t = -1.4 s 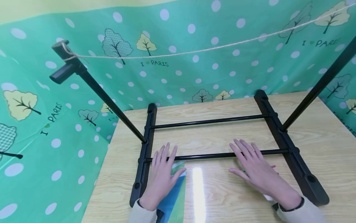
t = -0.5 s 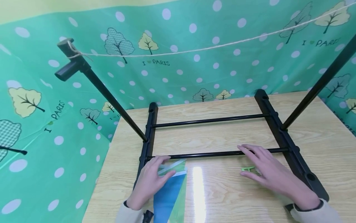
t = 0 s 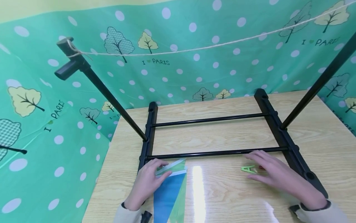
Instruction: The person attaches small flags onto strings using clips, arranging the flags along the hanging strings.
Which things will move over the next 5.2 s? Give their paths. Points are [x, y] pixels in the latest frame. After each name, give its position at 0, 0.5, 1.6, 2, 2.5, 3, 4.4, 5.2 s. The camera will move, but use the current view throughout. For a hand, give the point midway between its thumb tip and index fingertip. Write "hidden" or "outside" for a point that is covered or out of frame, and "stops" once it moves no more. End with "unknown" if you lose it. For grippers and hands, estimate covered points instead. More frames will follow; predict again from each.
blue triangular flag: [168, 194] [168, 194] [168, 192] [169, 190] [170, 189] [170, 188] [171, 179] [172, 171]
lime green clothespin: [249, 169] [249, 169] [249, 169] [248, 169] [247, 166] [244, 162] [226, 146] [213, 137]
left hand: [168, 170] [168, 174] [166, 179] [166, 179] [166, 176] [166, 173] [168, 163] [169, 155]
right hand: [244, 168] [248, 171] [253, 172] [253, 173] [252, 168] [248, 164] [227, 148] [212, 138]

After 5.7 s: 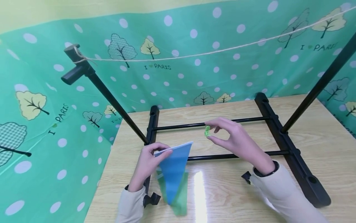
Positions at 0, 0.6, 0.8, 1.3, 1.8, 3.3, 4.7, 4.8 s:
blue triangular flag: [174, 165] [173, 155] [171, 152] [168, 143] [166, 138] [157, 121] [147, 103] [147, 103]
lime green clothespin: [207, 131] [199, 125] [196, 123] [191, 115] [183, 112] [162, 91] [146, 58] [144, 58]
left hand: [169, 151] [166, 145] [165, 142] [162, 137] [157, 129] [147, 113] [135, 92] [135, 90]
right hand: [206, 133] [197, 126] [194, 124] [186, 117] [180, 113] [160, 90] [144, 53] [142, 53]

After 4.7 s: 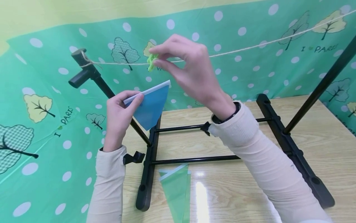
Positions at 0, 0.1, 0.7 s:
lime green clothespin: [151, 62] [149, 61] [143, 61]
right hand: [149, 57] [147, 57] [138, 56]

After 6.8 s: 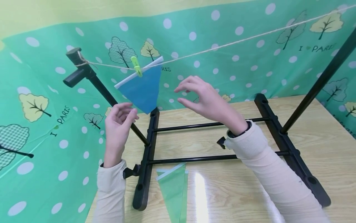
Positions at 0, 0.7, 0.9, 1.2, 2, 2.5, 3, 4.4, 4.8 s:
left hand: [131, 107] [138, 119] [141, 123] [145, 129] [153, 141] [158, 149] [161, 154] [167, 168] [168, 170]
right hand: [174, 97] [194, 110] [197, 111] [202, 115] [217, 128] [228, 133] [233, 138] [256, 153] [261, 157]

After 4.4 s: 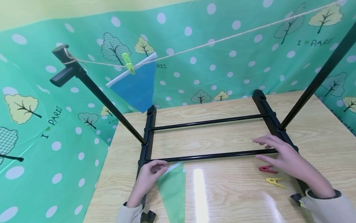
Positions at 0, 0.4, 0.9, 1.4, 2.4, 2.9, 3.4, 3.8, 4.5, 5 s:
light green triangular flag: [172, 186] [172, 186] [173, 186] [174, 188] [176, 188] [176, 187] [175, 182] [175, 180] [175, 177] [175, 173]
red clothespin: [268, 169] [268, 169] [268, 169] [266, 168] [266, 167] [264, 163] [261, 158] [261, 153] [253, 145] [248, 140]
left hand: [164, 167] [165, 169] [168, 173] [170, 175] [170, 177] [171, 175] [168, 172] [168, 169] [169, 166] [170, 162]
right hand: [254, 151] [259, 155] [264, 162] [267, 164] [268, 171] [266, 167] [263, 160] [264, 153] [257, 148] [251, 140]

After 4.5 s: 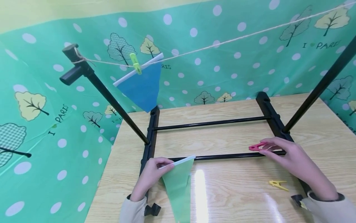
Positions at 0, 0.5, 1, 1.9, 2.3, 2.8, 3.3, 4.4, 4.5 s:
light green triangular flag: [178, 177] [179, 172] [179, 166] [181, 156] [184, 150] [186, 143] [188, 138] [194, 122] [195, 120]
red clothespin: [257, 147] [252, 141] [246, 135] [239, 125] [241, 119] [237, 113] [235, 104] [227, 87] [226, 86]
left hand: [172, 166] [173, 162] [173, 155] [177, 145] [180, 140] [181, 136] [184, 131] [189, 116] [189, 114]
right hand: [261, 150] [255, 142] [248, 137] [241, 129] [244, 122] [240, 115] [239, 104] [233, 86] [233, 83]

